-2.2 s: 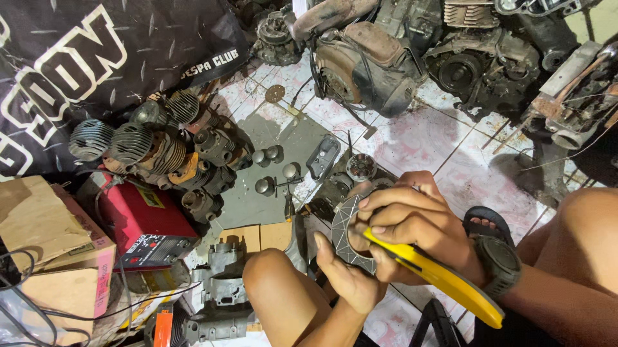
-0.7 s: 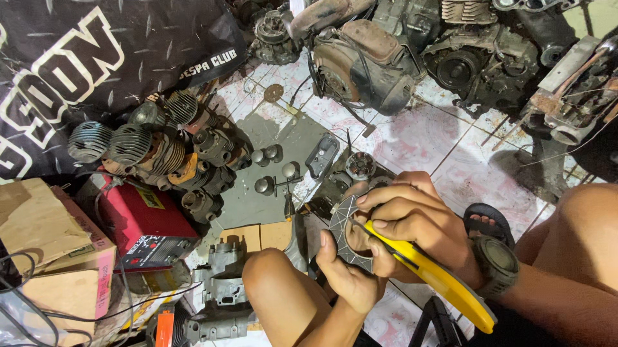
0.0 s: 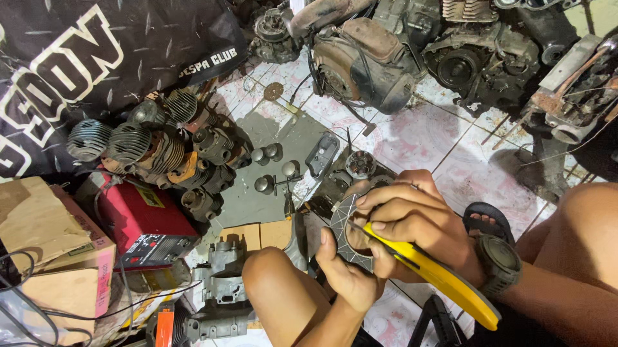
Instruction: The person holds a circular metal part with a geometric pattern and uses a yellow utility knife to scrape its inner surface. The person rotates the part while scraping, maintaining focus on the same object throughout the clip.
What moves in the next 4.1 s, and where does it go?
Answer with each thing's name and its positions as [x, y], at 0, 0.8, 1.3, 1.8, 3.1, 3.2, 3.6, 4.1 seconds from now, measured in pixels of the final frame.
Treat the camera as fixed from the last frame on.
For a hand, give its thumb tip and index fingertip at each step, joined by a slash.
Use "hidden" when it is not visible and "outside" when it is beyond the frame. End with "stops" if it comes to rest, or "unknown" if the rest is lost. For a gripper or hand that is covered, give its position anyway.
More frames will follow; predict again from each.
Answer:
yellow utility knife: [429, 270] [430, 272] [430, 274] [438, 278] [432, 275] stops
left hand: [325, 235]/[359, 198] [325, 236]/[360, 194] [326, 237]/[362, 197] [325, 250]/[374, 202] [326, 231]/[366, 199] [326, 229]/[371, 196] [328, 229]/[365, 197] [326, 228]/[365, 195]
right hand: [376, 267]/[381, 241] [370, 265]/[377, 246] [375, 272]/[375, 249] [383, 265]/[395, 257] [373, 267]/[378, 247] [373, 270]/[375, 242] stops

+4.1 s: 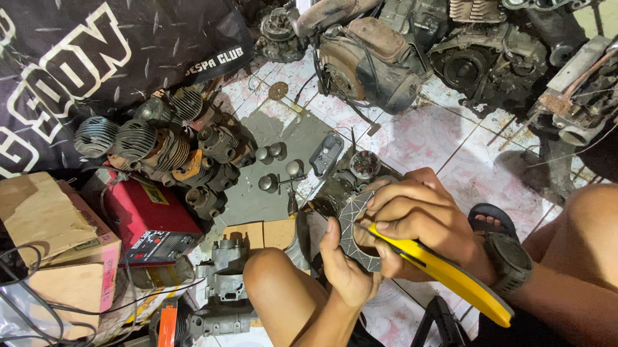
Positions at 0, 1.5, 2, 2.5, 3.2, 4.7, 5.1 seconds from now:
yellow utility knife: [438, 269] [435, 270] [436, 271] [435, 272] [435, 271] [463, 262] [482, 248]
left hand: [332, 225]/[371, 193] [333, 223]/[373, 196] [333, 224]/[368, 196] [332, 226]/[367, 196] [332, 223]/[367, 196] [328, 243]/[378, 225] [328, 227]/[384, 195]
right hand: [379, 268]/[384, 239] [373, 258]/[380, 242] [375, 258]/[379, 244] [374, 259]/[383, 243] [374, 258]/[381, 242] [401, 259]/[401, 242] [422, 239]/[425, 219]

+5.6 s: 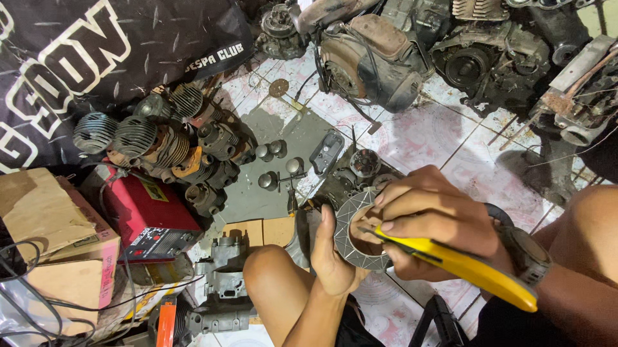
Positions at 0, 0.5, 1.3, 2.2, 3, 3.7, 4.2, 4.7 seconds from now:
yellow utility knife: [452, 261] [438, 263] [440, 272] stops
left hand: [326, 213]/[384, 193] [332, 213]/[383, 202] [334, 214]/[383, 204] [336, 215]/[369, 204] [336, 214]/[371, 203] [336, 213]/[378, 211] stops
right hand: [385, 261]/[385, 233] [378, 256]/[373, 235] [373, 257]/[371, 239] [371, 260]/[367, 243] [373, 268]/[370, 239] [373, 261]/[366, 244] [373, 269]/[367, 241] [371, 263]/[367, 245]

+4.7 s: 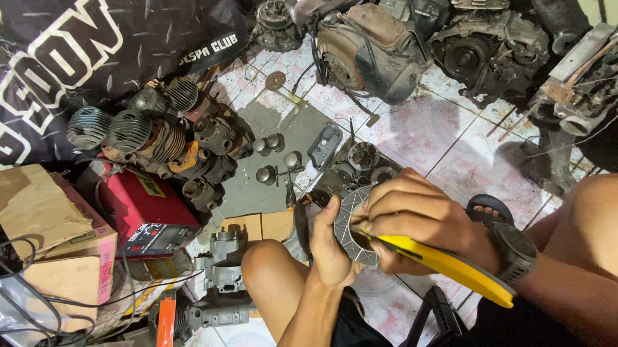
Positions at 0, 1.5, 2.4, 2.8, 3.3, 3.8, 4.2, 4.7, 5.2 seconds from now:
yellow utility knife: [442, 262] [446, 259] [441, 267] [465, 238] [467, 240] [443, 248] [430, 250] [427, 253] [426, 254]
left hand: [334, 204]/[378, 199] [334, 204]/[374, 204] [337, 203]/[376, 208] [337, 207]/[391, 202] [337, 211]/[398, 203] [333, 202]/[378, 191] [331, 203]/[372, 196] [332, 204]/[365, 197] [333, 206]/[365, 198]
right hand: [372, 255]/[367, 237] [376, 253]/[372, 235] [375, 259]/[368, 240] [399, 244]/[388, 224] [402, 240]/[403, 216] [380, 245]/[384, 222] [366, 246]/[372, 225] [369, 251]/[369, 227] [364, 243]/[367, 227]

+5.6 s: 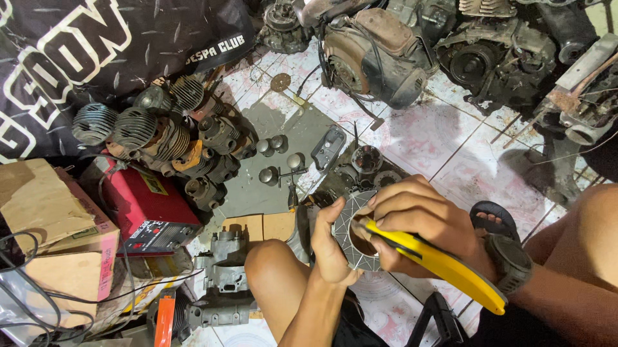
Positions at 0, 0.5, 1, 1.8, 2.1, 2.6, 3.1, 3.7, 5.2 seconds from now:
yellow utility knife: [434, 259] [434, 264] [434, 264] [435, 266] [434, 270] stops
left hand: [339, 207]/[372, 204] [339, 206]/[372, 208] [340, 206]/[371, 209] stops
right hand: [369, 246]/[377, 231] [373, 246]/[381, 233] [374, 243]/[386, 234] [376, 248]/[390, 237] [374, 253]/[384, 240] stops

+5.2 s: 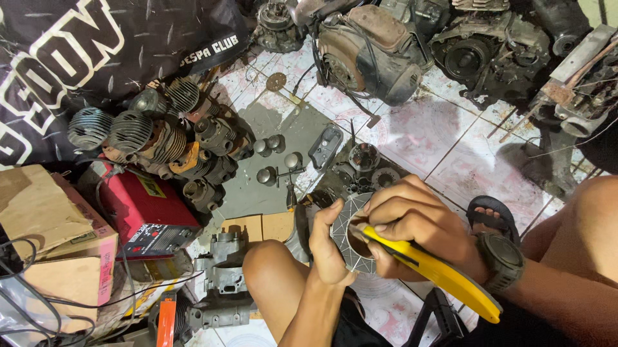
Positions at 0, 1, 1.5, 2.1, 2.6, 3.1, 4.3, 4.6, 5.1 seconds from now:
yellow utility knife: [430, 269] [430, 263] [430, 265] [431, 270] [432, 267] [433, 266] [432, 266] [443, 263] [477, 220]
left hand: [337, 208]/[366, 211] [336, 206]/[364, 208] [337, 208]/[364, 213] [338, 208]/[364, 220] [337, 208]/[366, 215] [338, 208]/[369, 212] [338, 208]/[368, 213] [337, 209]/[366, 210] [319, 208]/[385, 218]
right hand: [366, 247]/[380, 238] [369, 246]/[381, 233] [370, 254]/[382, 238] [370, 256]/[377, 244] [371, 251]/[382, 238] [371, 249]/[384, 236] [371, 248]/[389, 236] [381, 256]/[393, 235] [430, 208]/[446, 180]

